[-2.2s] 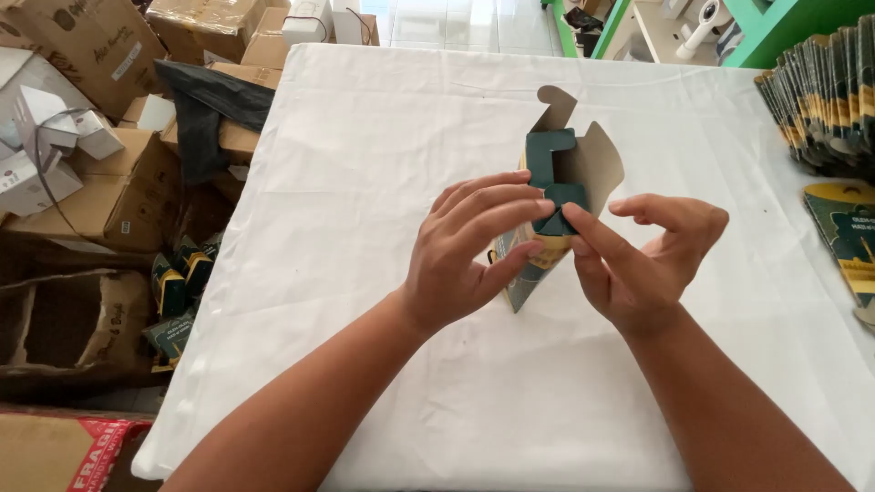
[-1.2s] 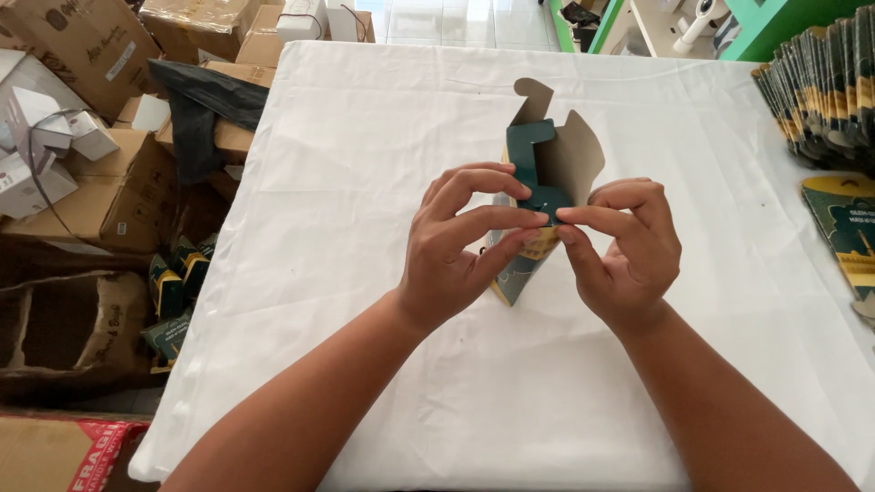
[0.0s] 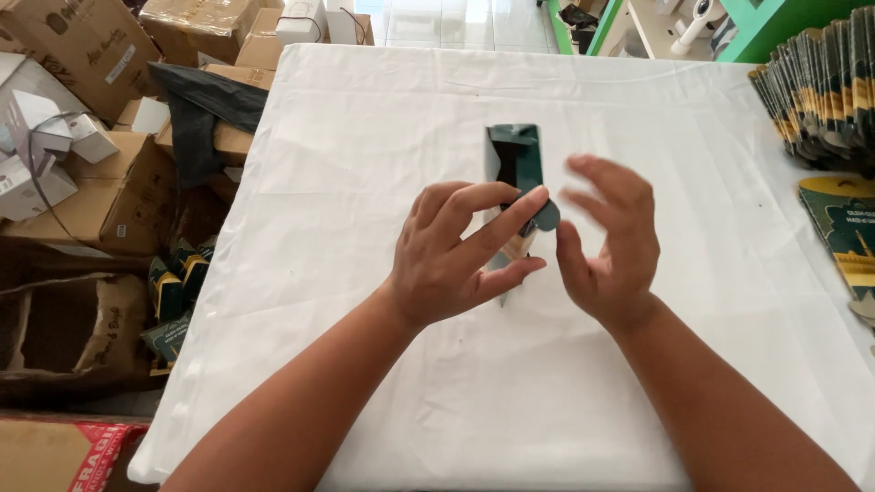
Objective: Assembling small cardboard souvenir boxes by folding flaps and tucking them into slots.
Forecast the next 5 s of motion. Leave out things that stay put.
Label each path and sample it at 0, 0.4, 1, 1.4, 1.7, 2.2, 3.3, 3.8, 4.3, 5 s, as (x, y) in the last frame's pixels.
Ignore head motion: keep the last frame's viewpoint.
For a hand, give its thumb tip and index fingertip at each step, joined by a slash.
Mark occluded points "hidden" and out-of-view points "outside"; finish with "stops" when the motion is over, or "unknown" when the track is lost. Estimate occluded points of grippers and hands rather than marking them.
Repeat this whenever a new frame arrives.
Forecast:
green and yellow cardboard souvenir box: (517, 198) (530, 194) (530, 207) (528, 207) (525, 205) (525, 203) (547, 199) stops
left hand: (537, 257)/(537, 198) (534, 264)/(559, 214) (522, 242)/(531, 228) (522, 237)/(531, 227) (522, 224)/(528, 225) (519, 221)/(524, 225) (519, 231)/(514, 214) (526, 230)/(521, 211) (525, 234)/(525, 209) (527, 235)/(532, 202)
right hand: (562, 221)/(564, 191) (543, 260)/(553, 227) (551, 243)/(580, 221) (551, 240)/(557, 224) (565, 231)/(544, 222) (567, 219)/(556, 218) (532, 213)/(553, 206) (545, 200)/(557, 212) (552, 196)/(559, 212) (548, 214)/(564, 223)

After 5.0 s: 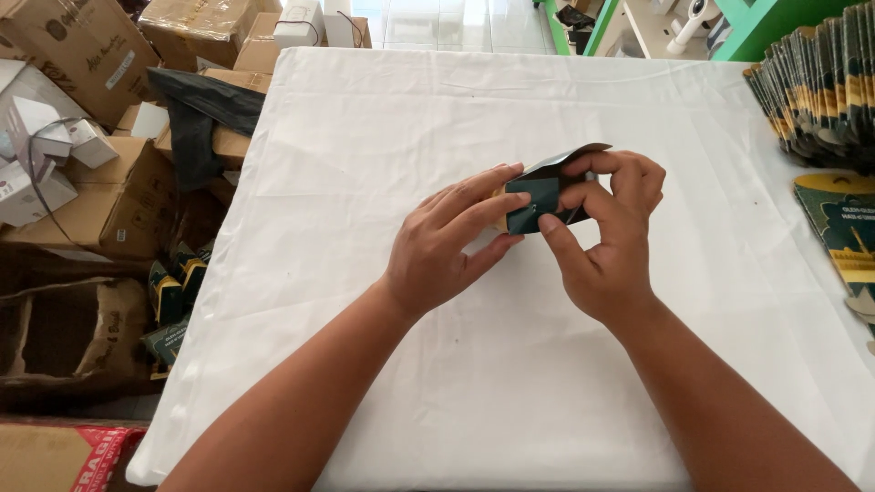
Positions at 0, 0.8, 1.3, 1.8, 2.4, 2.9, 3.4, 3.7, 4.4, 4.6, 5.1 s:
green and yellow cardboard souvenir box: (547, 197) (543, 203) (553, 221) (538, 211) (543, 223) (534, 223) (519, 208) (516, 210) (530, 215) stops
left hand: (522, 234)/(526, 201) (518, 240)/(519, 208) (518, 270)/(529, 242) (485, 238)/(494, 214) (536, 245)/(539, 227) (536, 242)/(531, 200) (519, 226)/(517, 232) (518, 223)/(512, 245) (480, 223)/(478, 182) (490, 229)/(473, 198) (501, 248)/(503, 168)
right hand: (541, 213)/(558, 222) (530, 221)/(554, 223) (558, 234)/(558, 240) (598, 224)/(582, 213) (565, 220)/(585, 191) (557, 226)/(574, 192) (536, 240)/(563, 213) (538, 241)/(558, 217) (572, 243)/(604, 215) (576, 238)/(613, 214) (571, 243)/(603, 218)

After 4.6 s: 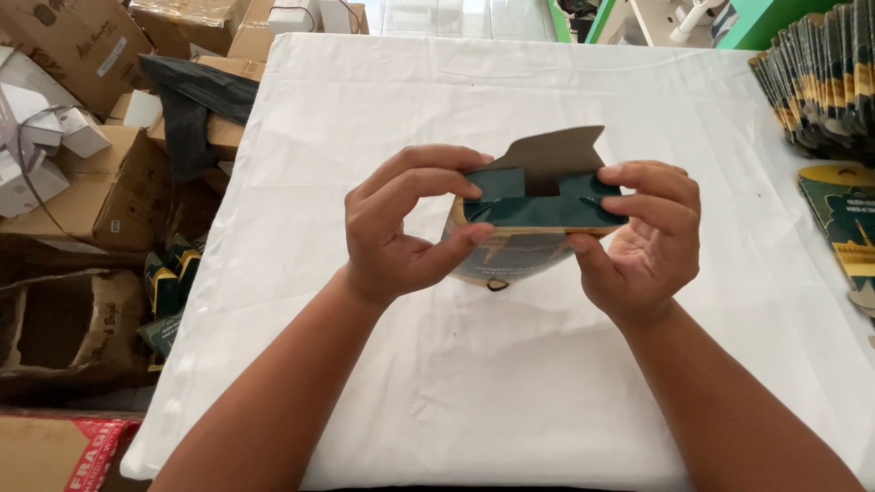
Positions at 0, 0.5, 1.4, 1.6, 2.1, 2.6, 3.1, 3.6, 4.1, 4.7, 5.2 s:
green and yellow cardboard souvenir box: (533, 212) (534, 208) (533, 216) (534, 216) (539, 216) (537, 199) (521, 205) (519, 219) (531, 240) (535, 237) (537, 234)
left hand: (488, 225)/(471, 192) (500, 245)/(502, 161) (442, 207)/(495, 199) (448, 199)/(492, 197) (464, 200)/(488, 200) (507, 227)/(458, 155) (547, 290)/(508, 182) (542, 292)/(508, 221) (545, 321)/(520, 251) (553, 316)/(528, 246) (551, 307)/(521, 247)
right hand: (578, 233)/(616, 208) (572, 239)/(606, 213) (574, 246)/(610, 216) (578, 243)/(608, 213) (586, 237)/(614, 206) (551, 244)/(599, 222) (574, 297)/(644, 234) (556, 259)/(563, 226) (563, 228)/(566, 176) (578, 215)/(564, 181) (554, 222)/(587, 196)

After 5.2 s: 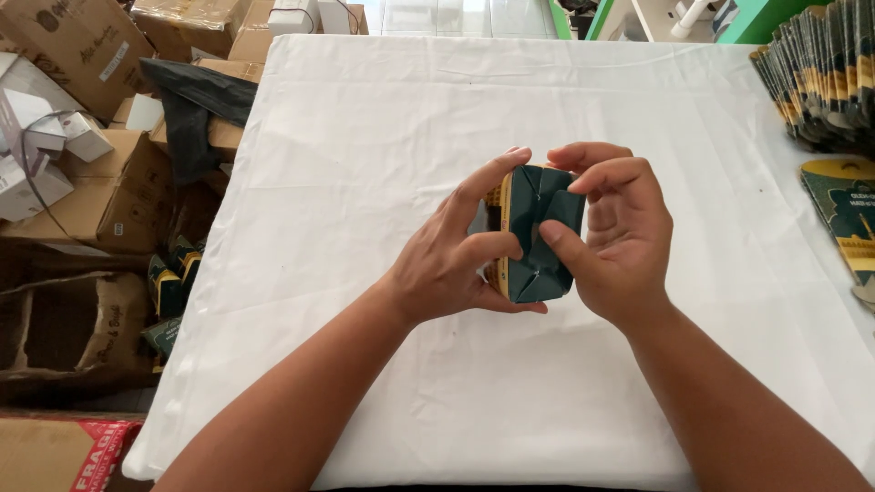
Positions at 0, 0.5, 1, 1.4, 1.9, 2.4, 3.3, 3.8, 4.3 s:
green and yellow cardboard souvenir box: (533, 232) (531, 231) (536, 227) (526, 225) (515, 198) (515, 195) (529, 201) (519, 120) (517, 172)
left hand: (549, 306)/(517, 246) (549, 302)/(514, 242) (553, 303)/(516, 243) (514, 260)/(498, 211) (513, 229)/(451, 146) (490, 214)/(462, 166) (513, 217)/(505, 162) (426, 162)/(373, 91) (530, 226)/(464, 145)
right hand: (550, 221)/(582, 194) (542, 215)/(560, 195) (557, 198)/(560, 192) (557, 253)/(569, 170) (556, 216)/(610, 161) (562, 211)/(598, 160) (563, 220)/(653, 172) (498, 248)/(482, 230) (546, 200)/(568, 150)

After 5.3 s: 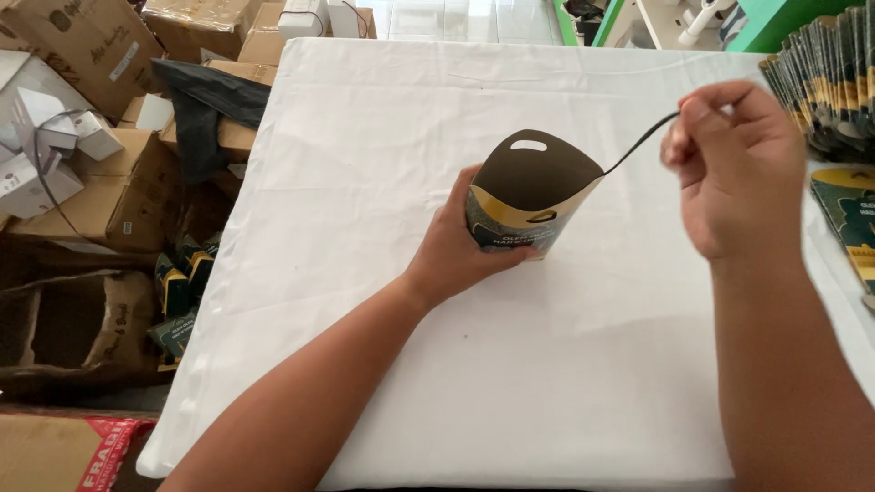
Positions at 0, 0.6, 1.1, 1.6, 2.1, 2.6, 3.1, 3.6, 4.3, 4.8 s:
green and yellow cardboard souvenir box: (528, 202) (517, 202) (526, 202) (527, 201) (524, 201) (524, 202) (523, 201) (526, 204) (537, 194) (517, 223)
left hand: (533, 254)/(500, 173) (534, 253)/(502, 175) (519, 220)/(514, 173) (504, 201)/(509, 174) (489, 189)/(486, 158) (485, 186)/(485, 158) (476, 180)/(484, 161) (482, 184)/(486, 168) (555, 255)/(532, 163) (533, 228)/(532, 194)
right hand: (687, 101)/(693, 110) (563, 191)/(556, 179) (559, 197)/(568, 162) (564, 190)/(555, 165) (562, 199)/(578, 154) (567, 199)/(576, 168) (569, 198)/(582, 161) (578, 192)/(585, 166) (551, 265)/(524, 206) (550, 224)/(551, 192)

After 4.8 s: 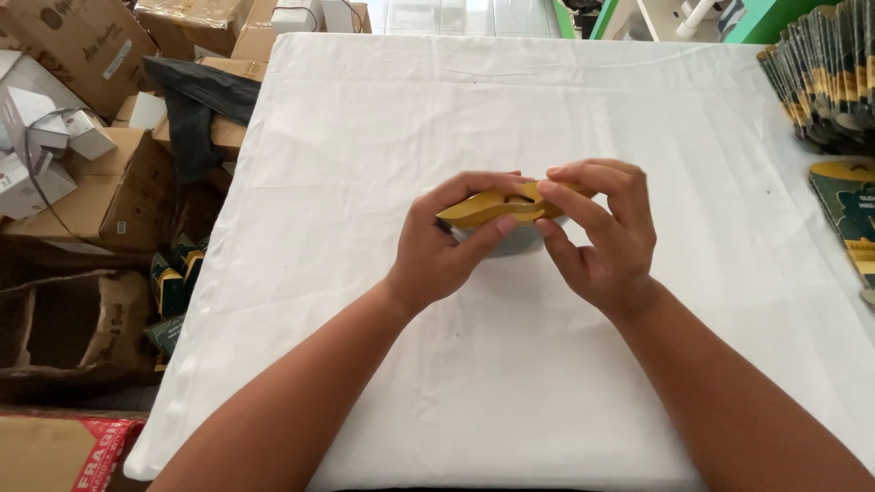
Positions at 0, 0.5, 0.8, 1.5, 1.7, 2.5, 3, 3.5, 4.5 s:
green and yellow cardboard souvenir box: (506, 219) (509, 224) (505, 222) (501, 227) (498, 230) (509, 223) (512, 226) (510, 224) (517, 240)
left hand: (522, 223)/(521, 188) (491, 189)/(479, 180) (465, 180)/(481, 184) (450, 174)/(488, 167) (447, 178)/(493, 174) (455, 175)/(493, 194) (454, 183)/(490, 200) (462, 181)/(490, 196) (524, 254)/(520, 208)
right hand: (539, 220)/(540, 186) (547, 212)/(548, 196) (546, 206)/(546, 193) (535, 215)/(546, 199) (535, 218)/(545, 202) (587, 182)/(566, 158) (586, 183)/(570, 167) (610, 175)/(571, 181) (541, 213)/(536, 218)

